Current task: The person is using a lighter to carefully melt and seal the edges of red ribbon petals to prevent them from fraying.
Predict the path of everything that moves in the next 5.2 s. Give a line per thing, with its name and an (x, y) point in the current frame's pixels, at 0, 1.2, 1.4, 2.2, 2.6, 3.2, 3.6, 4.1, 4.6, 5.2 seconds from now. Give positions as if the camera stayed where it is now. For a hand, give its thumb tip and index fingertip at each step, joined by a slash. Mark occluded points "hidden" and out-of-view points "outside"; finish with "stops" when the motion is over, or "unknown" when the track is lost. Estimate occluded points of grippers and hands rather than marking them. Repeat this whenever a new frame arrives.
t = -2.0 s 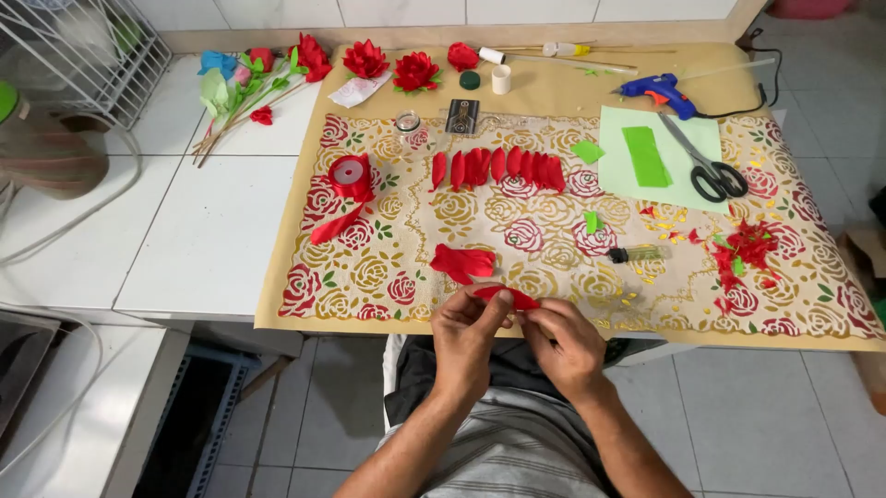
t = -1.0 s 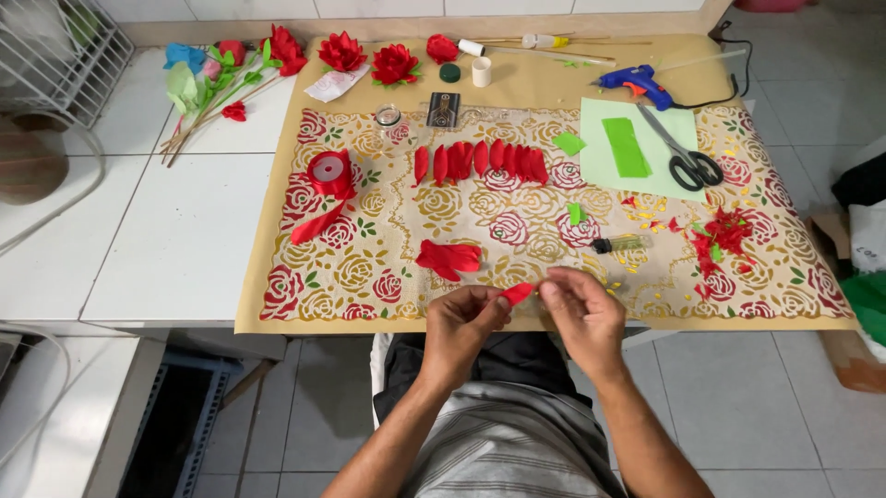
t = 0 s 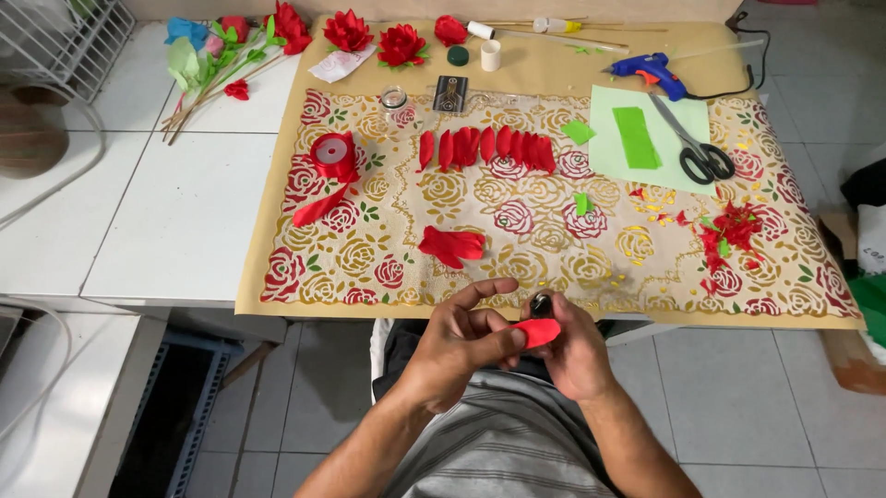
red ribbon petal: (534, 332) (511, 314) (510, 317) (510, 319) (512, 320) (517, 327) (508, 321) (507, 323) (515, 304) (518, 323)
clear lighter with black top: (543, 313) (532, 329) (537, 324) (538, 323) (540, 323) (540, 318) (532, 326) (535, 324) (648, 232) (648, 232)
left hand: (522, 338)/(517, 286) (502, 323)/(486, 276) (501, 326)/(485, 279) (500, 324)/(485, 276) (502, 325)/(485, 276) (506, 333)/(491, 281) (499, 324)/(482, 276) (500, 326)/(482, 279) (509, 310)/(506, 301) (514, 323)/(518, 322)
right hand: (560, 297)/(530, 310) (540, 311)/(520, 326) (546, 303)/(525, 318) (545, 304)/(528, 317) (547, 305)/(530, 320) (546, 299)/(524, 322) (537, 313)/(531, 335) (547, 305)/(524, 313) (569, 278)/(575, 265) (521, 324)/(532, 320)

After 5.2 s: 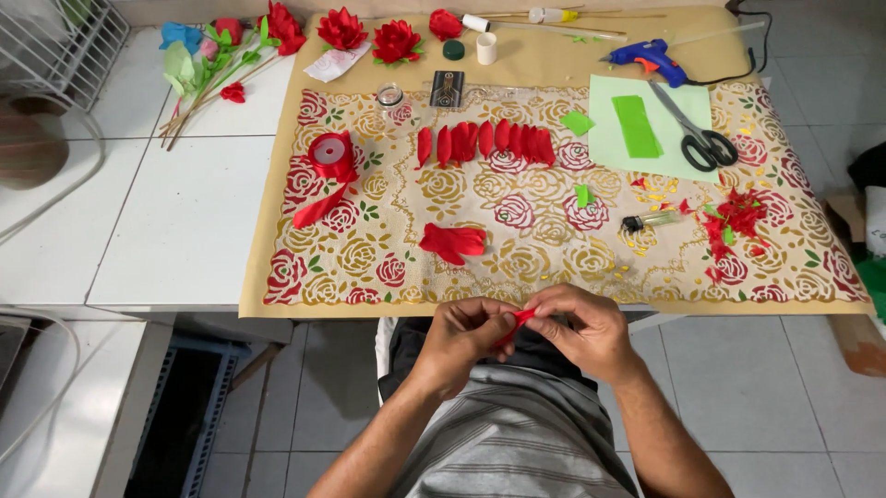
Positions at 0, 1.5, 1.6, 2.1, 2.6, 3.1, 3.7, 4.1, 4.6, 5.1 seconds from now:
red ribbon petal: (521, 318) hidden hidden (520, 299) (513, 307) (507, 290) (521, 319) (503, 316) (513, 316) (514, 323)
left hand: (516, 318)/(520, 316) (511, 335)/(517, 317) (512, 336)/(516, 320) (492, 289)/(489, 268) (512, 294)/(482, 243) (508, 296)/(510, 289) (519, 310)/(518, 309) (527, 319)/(523, 311) (521, 321)/(518, 317) (518, 327)/(523, 316)
right hand: (523, 319)/(533, 314) (534, 316)/(556, 318) (532, 318)/(555, 316) (558, 315)/(579, 332) (550, 342)/(564, 338) (530, 287)/(538, 283) (528, 312)/(520, 313) (534, 317)/(528, 319) (526, 319)/(519, 320) (521, 333)/(519, 329)

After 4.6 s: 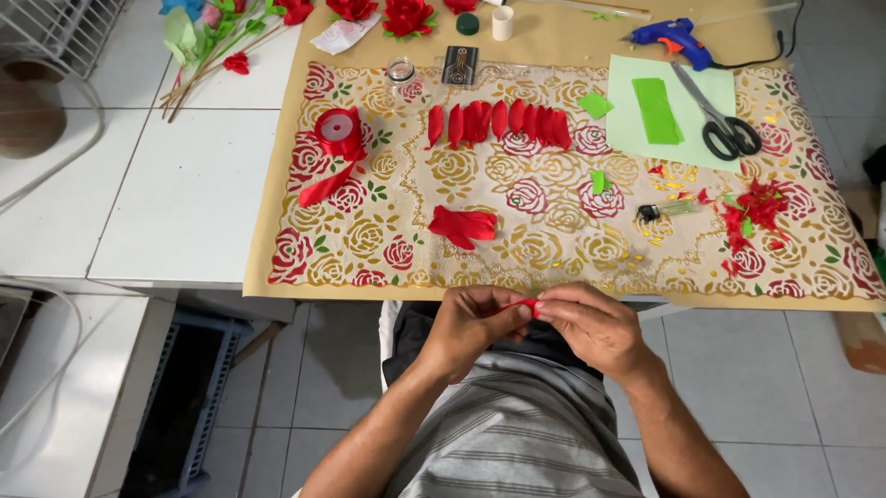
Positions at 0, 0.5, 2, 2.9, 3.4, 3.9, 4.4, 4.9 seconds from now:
red ribbon petal: (526, 306) (527, 313) (485, 211) (425, 131) stops
red ribbon petal: hidden hidden hidden (474, 227) (468, 221) (481, 226) (521, 218) (538, 255)
left hand: (534, 311)/(530, 306) (530, 316)/(535, 305) (480, 224)/(478, 219) (413, 197)/(410, 190) (446, 243)/(447, 230) (461, 221)/(450, 193) (521, 241)/(508, 216) (544, 260)/(543, 255)
right hand: (540, 310)/(533, 310) (534, 323)/(533, 319) (560, 226)/(566, 210) (477, 241)/(483, 224) (485, 239)/(497, 230) (505, 225)/(502, 223) (527, 242)/(520, 242) (541, 256)/(547, 240)

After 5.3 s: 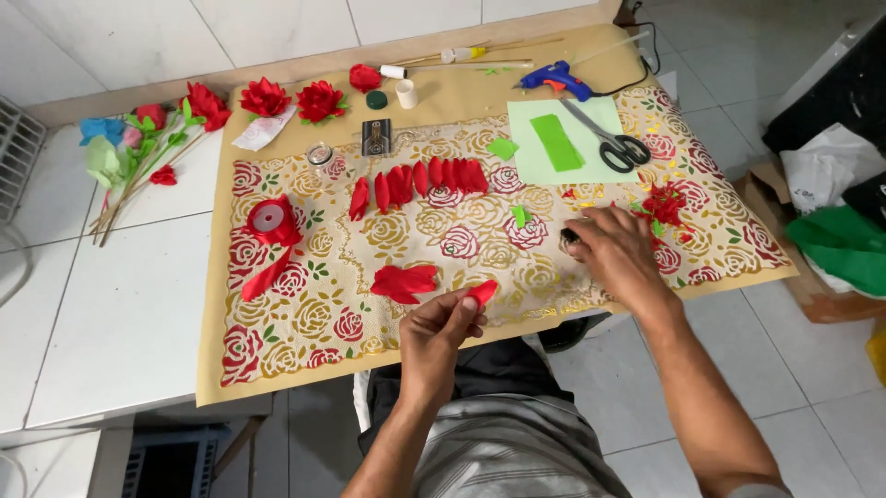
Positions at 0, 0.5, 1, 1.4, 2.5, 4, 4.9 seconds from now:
clear lighter with black top: (581, 232) (552, 275) (510, 350) (512, 358) (506, 362) (508, 363) (502, 369)
red ribbon petal: (479, 293) (501, 337) (484, 387) (481, 387) (482, 390) (468, 380) (466, 379)
left hand: (475, 301)/(476, 293) (490, 340)/(492, 349) (472, 385)/(462, 401) (467, 386)/(458, 401) (471, 390)/(467, 402) (458, 382)/(451, 401) (455, 381)/(451, 397)
right hand: (571, 247)/(570, 227) (555, 276)/(534, 280) (515, 334)/(495, 369) (512, 340)/(496, 370) (506, 345)/(493, 380) (511, 345)/(491, 363) (503, 358)/(495, 377)

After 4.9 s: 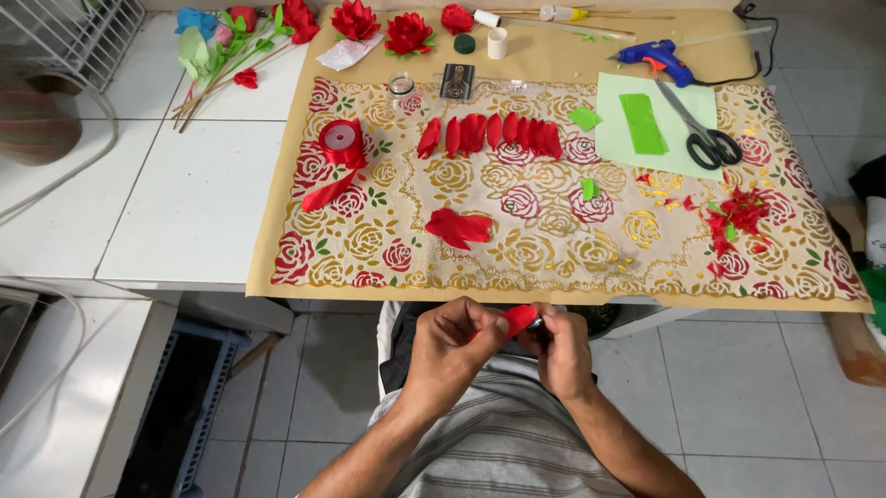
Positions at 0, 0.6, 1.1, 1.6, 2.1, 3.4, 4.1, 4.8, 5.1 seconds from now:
clear lighter with black top: (539, 329) (548, 324) (594, 317) (567, 341) (578, 333) (582, 314) (535, 307) (550, 288) (541, 305)
red ribbon petal: (516, 320) (518, 325) (519, 319) (510, 325) (507, 325) (498, 290) (496, 321) (503, 304) (514, 315)
left hand: (505, 319)/(497, 334) (509, 326)/(500, 339) (508, 322)/(509, 325) (509, 321)/(514, 324) (515, 322)/(525, 327) (500, 300)/(487, 265) (496, 317)/(473, 259) (499, 306)/(500, 303) (506, 319)/(503, 319)
right hand: (546, 316)/(534, 332) (554, 304)/(535, 337) (557, 324)/(560, 311) (526, 343)/(534, 320) (530, 326)/(547, 315) (543, 304)/(562, 313) (495, 304)/(523, 313) (560, 283)/(540, 289) (570, 282)/(522, 306)

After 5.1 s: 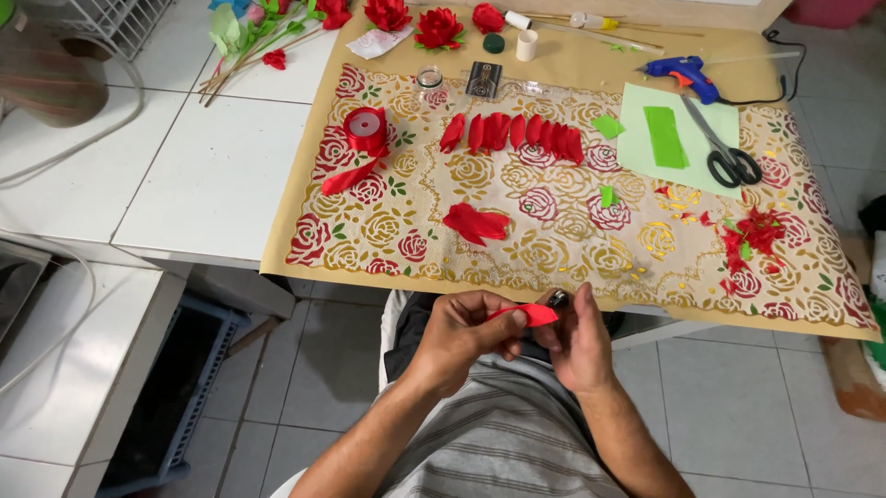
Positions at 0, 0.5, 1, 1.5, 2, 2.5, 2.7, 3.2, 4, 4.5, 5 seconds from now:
clear lighter with black top: (556, 307) (558, 319) (555, 318) (554, 321) (556, 321) (552, 324) (551, 325) (554, 321) (559, 316) (531, 251) (589, 252)
red ribbon petal: (532, 314) (531, 318) (533, 322) (527, 313) (533, 321) (526, 311) (529, 314) (537, 324) (519, 305) (454, 268) (451, 270)
left hand: (523, 317)/(520, 318) (520, 315)/(515, 324) (522, 318)/(515, 327) (517, 308)/(511, 319) (523, 318)/(516, 328) (515, 308)/(511, 319) (516, 310)/(511, 321) (526, 321)/(521, 330) (511, 304)/(508, 315) (442, 267)/(444, 279) (436, 268)/(437, 290)
right hand: (588, 286)/(537, 307) (566, 294)/(541, 319) (563, 297)/(537, 324) (565, 299)/(540, 324) (562, 302)/(536, 327) (561, 304)/(536, 325) (558, 307)/(535, 327) (563, 301)/(535, 328) (589, 293)/(540, 313) (556, 230)/(514, 231) (559, 239)/(581, 279)

